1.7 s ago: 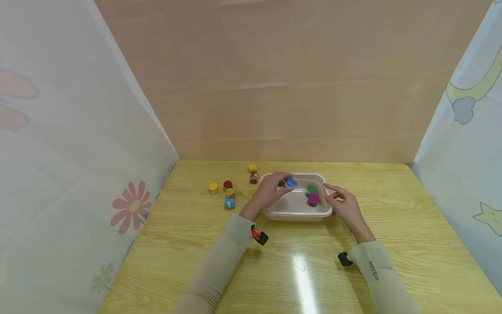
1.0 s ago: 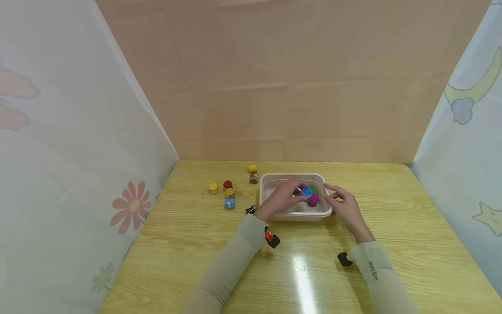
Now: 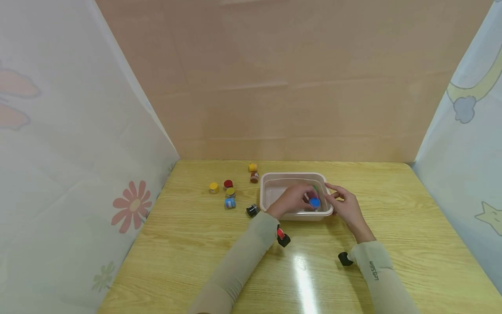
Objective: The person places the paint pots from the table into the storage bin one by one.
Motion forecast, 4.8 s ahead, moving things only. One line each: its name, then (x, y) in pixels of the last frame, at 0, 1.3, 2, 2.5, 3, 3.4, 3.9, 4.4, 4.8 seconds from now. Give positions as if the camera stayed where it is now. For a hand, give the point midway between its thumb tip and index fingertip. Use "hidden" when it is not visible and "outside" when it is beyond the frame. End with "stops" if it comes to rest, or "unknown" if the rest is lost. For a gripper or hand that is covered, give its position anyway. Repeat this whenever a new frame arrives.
left hand: (322, 205) (322, 209) (320, 201) (300, 184) (258, 172) (224, 174) (213, 182) (217, 187) (218, 188)

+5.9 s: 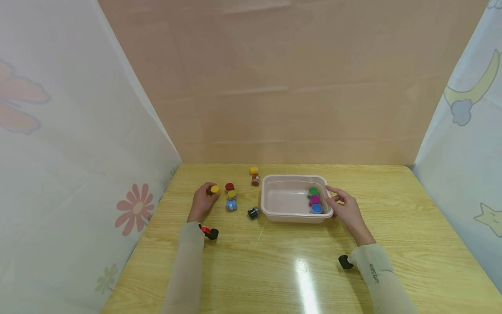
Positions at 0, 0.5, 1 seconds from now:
yellow paint pot: (214, 190) (213, 185) (220, 180)
left hand: (220, 191) (219, 186) (225, 179)

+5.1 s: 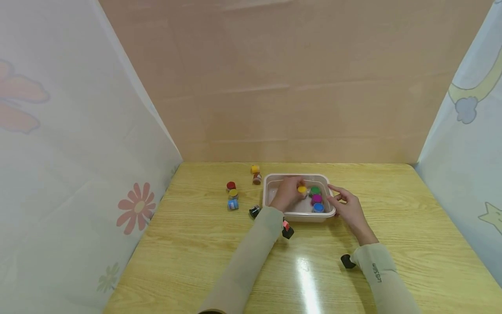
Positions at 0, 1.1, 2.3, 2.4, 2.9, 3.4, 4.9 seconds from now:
brown paint pot: (256, 179) (256, 179) (256, 179) (256, 179) (257, 179) (256, 177) (273, 172)
left hand: (311, 192) (309, 186) (263, 176) (263, 177) (263, 180) (262, 177) (278, 170)

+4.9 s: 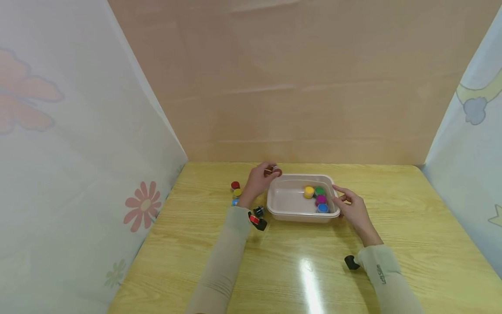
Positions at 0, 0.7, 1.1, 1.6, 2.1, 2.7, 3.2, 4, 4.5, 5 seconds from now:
brown paint pot: (277, 173) (291, 178) (295, 181) (301, 188) (304, 193) (304, 190) (303, 190) (308, 196) stops
left hand: (282, 170) (298, 176) (303, 179) (308, 186) (311, 191) (311, 186) (314, 193) (318, 199) stops

